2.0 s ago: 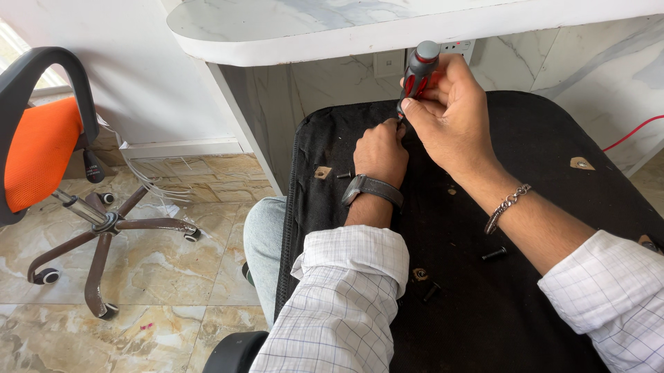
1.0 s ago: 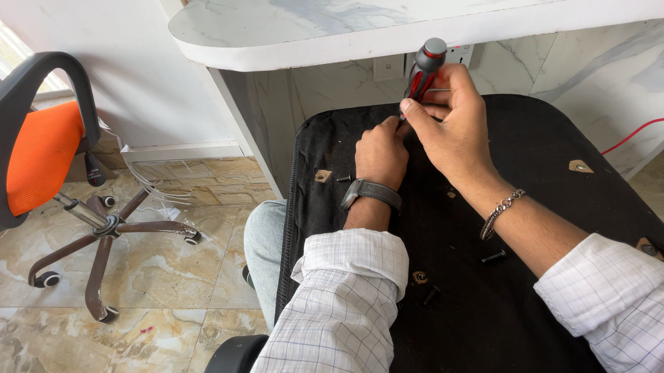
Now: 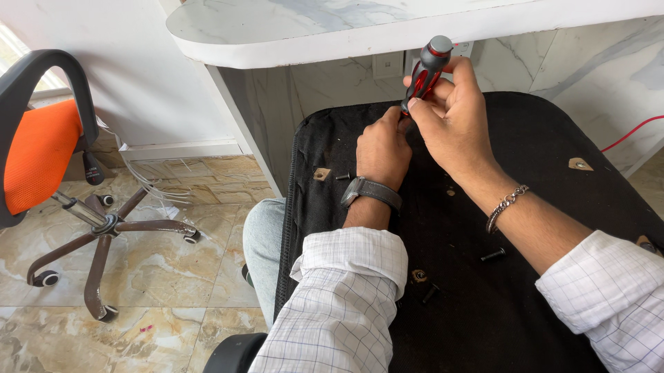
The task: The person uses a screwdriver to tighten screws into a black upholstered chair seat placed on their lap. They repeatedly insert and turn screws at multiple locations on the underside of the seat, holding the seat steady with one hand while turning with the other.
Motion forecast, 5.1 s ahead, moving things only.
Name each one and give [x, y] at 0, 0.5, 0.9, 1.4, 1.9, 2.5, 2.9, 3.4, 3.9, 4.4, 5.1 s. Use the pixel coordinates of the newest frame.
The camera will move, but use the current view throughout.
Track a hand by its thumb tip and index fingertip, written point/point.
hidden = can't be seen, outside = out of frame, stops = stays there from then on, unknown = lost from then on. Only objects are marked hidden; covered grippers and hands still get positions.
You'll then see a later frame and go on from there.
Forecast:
red and grey screwdriver: [424, 76] [435, 77] [427, 73] [439, 79] [431, 87] [415, 76] [423, 75] [439, 102] [450, 91] [451, 92] [434, 83]
left hand: [405, 122]/[402, 119] [412, 120]/[401, 125] [408, 117]/[405, 113] [413, 118]/[406, 121] [406, 120]/[396, 121] [402, 120]/[401, 119] [407, 119]/[400, 121] [408, 128]/[396, 128] [417, 132]/[406, 136] [413, 135]/[401, 137] [402, 142]/[395, 134]
right hand: [415, 99]/[430, 67] [412, 95]/[437, 81] [416, 99]/[419, 77] [413, 98]/[432, 89] [403, 105]/[425, 83] [411, 102]/[414, 80] [408, 103]/[423, 83] [409, 99]/[432, 87] [420, 87]/[440, 83] [419, 88]/[440, 83] [409, 94]/[445, 70]

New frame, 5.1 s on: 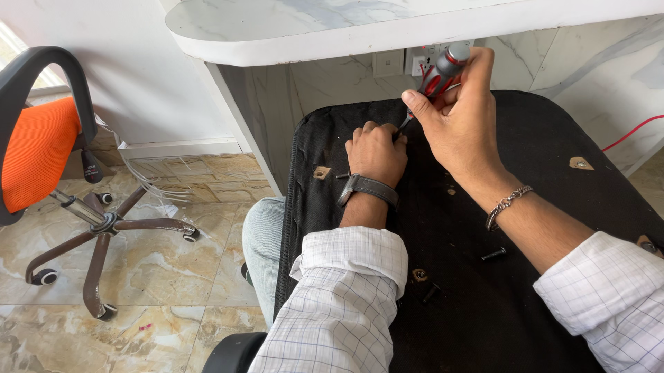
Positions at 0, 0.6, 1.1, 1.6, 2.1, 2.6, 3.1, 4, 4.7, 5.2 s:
red and grey screwdriver: [436, 81] [429, 78] [428, 82] [425, 76] [434, 76] [434, 84] [422, 80] [435, 85] [434, 85] [434, 93]
left hand: [403, 141]/[395, 133] [410, 124]/[403, 127] [414, 123]/[402, 131] [410, 119]/[402, 132] [415, 118]/[404, 128] [414, 119]/[409, 124] [408, 118]/[401, 129] [412, 122]/[405, 125] stops
right hand: [410, 93]/[447, 68] [415, 96]/[445, 63] [406, 99]/[436, 76] [409, 99]/[436, 71] [410, 96]/[434, 80] [418, 103]/[420, 72] [402, 105]/[418, 89] [406, 101]/[428, 82] [408, 105]/[432, 83] [404, 105]/[428, 91]

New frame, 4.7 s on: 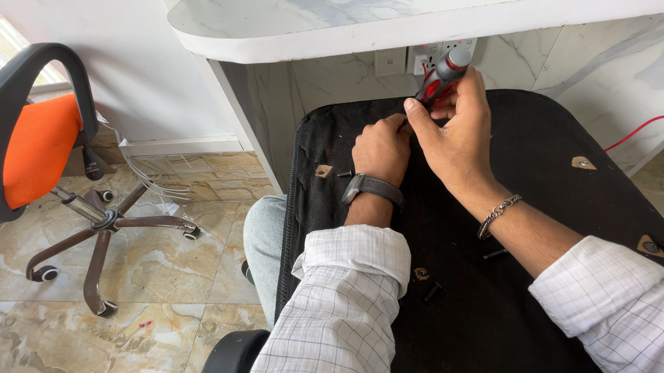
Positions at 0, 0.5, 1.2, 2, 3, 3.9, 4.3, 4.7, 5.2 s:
red and grey screwdriver: [437, 84] [437, 92] [447, 82] [454, 93] [457, 95] [455, 93] [455, 95] [455, 95] [441, 92]
left hand: [411, 120]/[408, 122] [412, 124]/[405, 124] [394, 142]/[384, 137] [399, 142]/[385, 136] [396, 141]/[399, 132] [411, 136]/[408, 132] [411, 136]/[408, 131] [408, 134]/[406, 129] [406, 134]/[403, 135]
right hand: [410, 104]/[434, 82] [406, 104]/[431, 90] [419, 93]/[448, 80] [420, 100]/[453, 77] [429, 99]/[457, 77] [426, 101]/[455, 81] [426, 102]/[457, 81] [427, 101]/[452, 81] [414, 102]/[454, 80]

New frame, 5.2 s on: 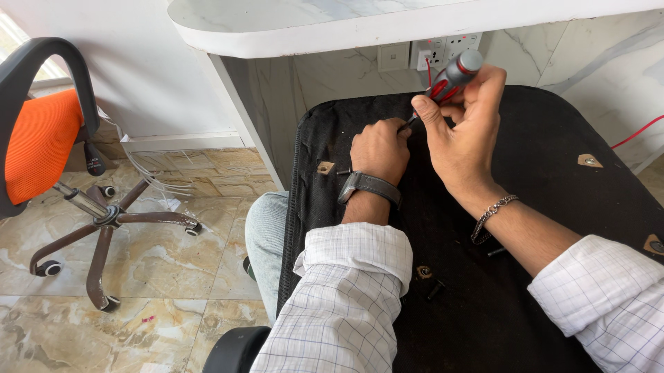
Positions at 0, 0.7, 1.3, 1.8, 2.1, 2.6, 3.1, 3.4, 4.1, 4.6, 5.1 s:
red and grey screwdriver: [444, 87] [415, 70] [432, 78] [439, 73] [433, 71] [431, 77] [448, 74] [449, 76] [438, 66] [447, 72] [443, 68]
left hand: [408, 130]/[405, 132] [406, 113]/[401, 120] [408, 118]/[410, 114] [406, 123]/[408, 117] [399, 123]/[403, 119] [404, 126]/[402, 123] [405, 128]/[400, 126] [403, 125]/[402, 121] [404, 126]/[396, 130] [406, 128]/[400, 122] [401, 130]/[393, 129]
right hand: [416, 98]/[457, 75] [402, 99]/[425, 74] [412, 105]/[424, 80] [409, 116]/[413, 104] [405, 115]/[410, 119] [407, 120]/[404, 112] [409, 118]/[414, 122] [411, 117]/[403, 114] [407, 114]/[410, 109] [410, 115]/[400, 110] [406, 119]/[401, 107]

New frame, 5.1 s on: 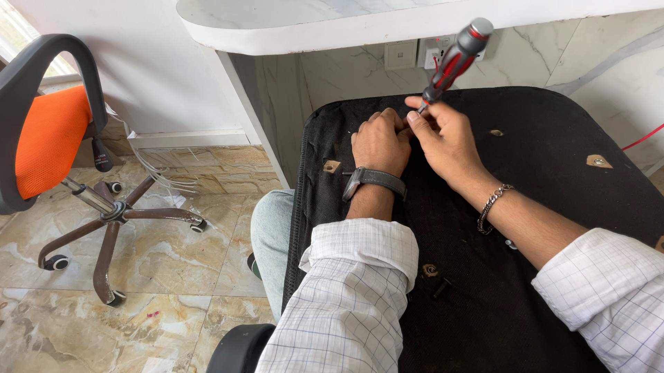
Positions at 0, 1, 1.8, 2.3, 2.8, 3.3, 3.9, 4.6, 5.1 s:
red and grey screwdriver: [450, 68] [464, 78] [440, 60] [444, 59] [430, 72] [432, 69] [425, 71] [435, 63] [437, 72]
right hand: [412, 119]/[408, 107] [417, 115]/[420, 112] [411, 112]/[410, 102] [412, 108]/[412, 109] [407, 115]/[416, 118] [409, 114]/[414, 120] [408, 115]/[418, 117] [414, 114]/[412, 110] [411, 117]/[413, 119]

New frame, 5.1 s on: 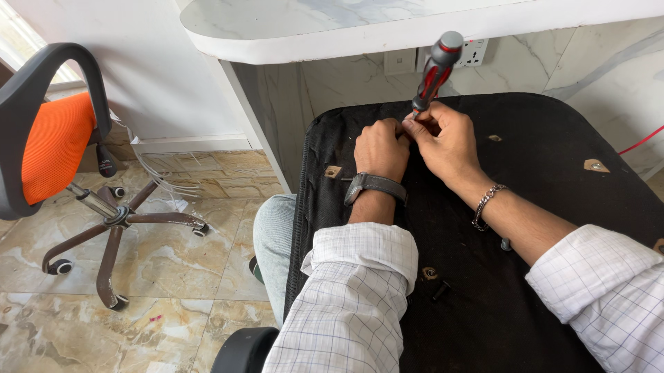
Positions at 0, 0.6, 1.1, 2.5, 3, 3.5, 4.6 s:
red and grey screwdriver: [433, 79] [462, 84] [468, 90] [474, 86] [476, 85] [451, 78] [424, 83]
left hand: [404, 135]/[399, 135] [409, 132]/[402, 133] [408, 144]/[396, 136] [408, 148]/[403, 135] [414, 145]/[397, 138] [413, 143]/[401, 140] [405, 140]/[402, 140]
right hand: [408, 122]/[410, 124] [410, 119]/[413, 120] [416, 113]/[420, 122] [420, 109]/[423, 119] [423, 108]/[425, 118] [410, 112]/[419, 111] [403, 121]/[410, 122]

